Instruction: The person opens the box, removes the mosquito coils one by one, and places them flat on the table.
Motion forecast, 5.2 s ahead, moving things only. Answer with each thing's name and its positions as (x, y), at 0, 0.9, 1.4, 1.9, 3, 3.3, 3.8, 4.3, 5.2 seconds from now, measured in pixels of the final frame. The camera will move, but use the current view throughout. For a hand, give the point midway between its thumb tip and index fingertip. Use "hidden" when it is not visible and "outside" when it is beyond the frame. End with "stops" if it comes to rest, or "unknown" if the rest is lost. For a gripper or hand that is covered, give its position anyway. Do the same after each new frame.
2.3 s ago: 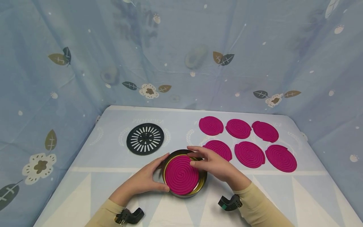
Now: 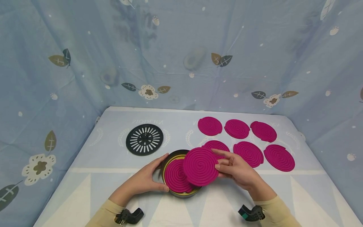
magenta spiral mosquito coil: (201, 166) (217, 169) (226, 171) (227, 175) (226, 186) (227, 186) (224, 187) stops
right hand: (212, 159) (230, 163) (239, 165) (239, 169) (237, 178) (240, 177) (244, 175) (244, 175) (244, 170)

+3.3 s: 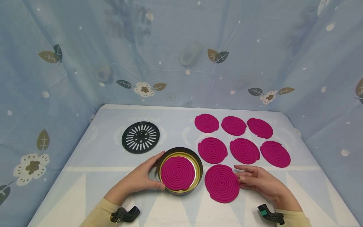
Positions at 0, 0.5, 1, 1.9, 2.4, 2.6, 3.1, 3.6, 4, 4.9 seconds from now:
right hand: (237, 173) (241, 172) (240, 172) (240, 167) (232, 158) (227, 153) (207, 150) (193, 154) (186, 156) (175, 160)

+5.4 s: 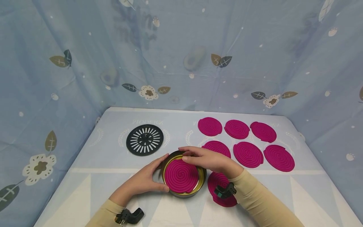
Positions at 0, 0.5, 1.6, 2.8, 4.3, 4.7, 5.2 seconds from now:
magenta spiral mosquito coil: (181, 176) (181, 176) (183, 176) (182, 176) (183, 171) (189, 168) (199, 165)
right hand: (180, 155) (182, 153) (191, 155) (189, 167) (192, 163) (199, 160) (210, 159)

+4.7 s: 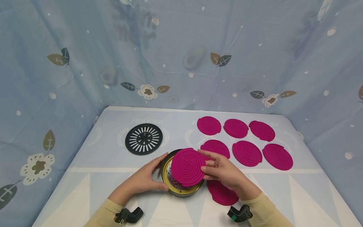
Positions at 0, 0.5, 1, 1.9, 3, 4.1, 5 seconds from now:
magenta spiral mosquito coil: (188, 167) (198, 164) (210, 162) (235, 166) (258, 177) (261, 183) (261, 184)
right hand: (199, 159) (209, 158) (221, 158) (247, 164) (272, 177) (276, 183) (277, 184)

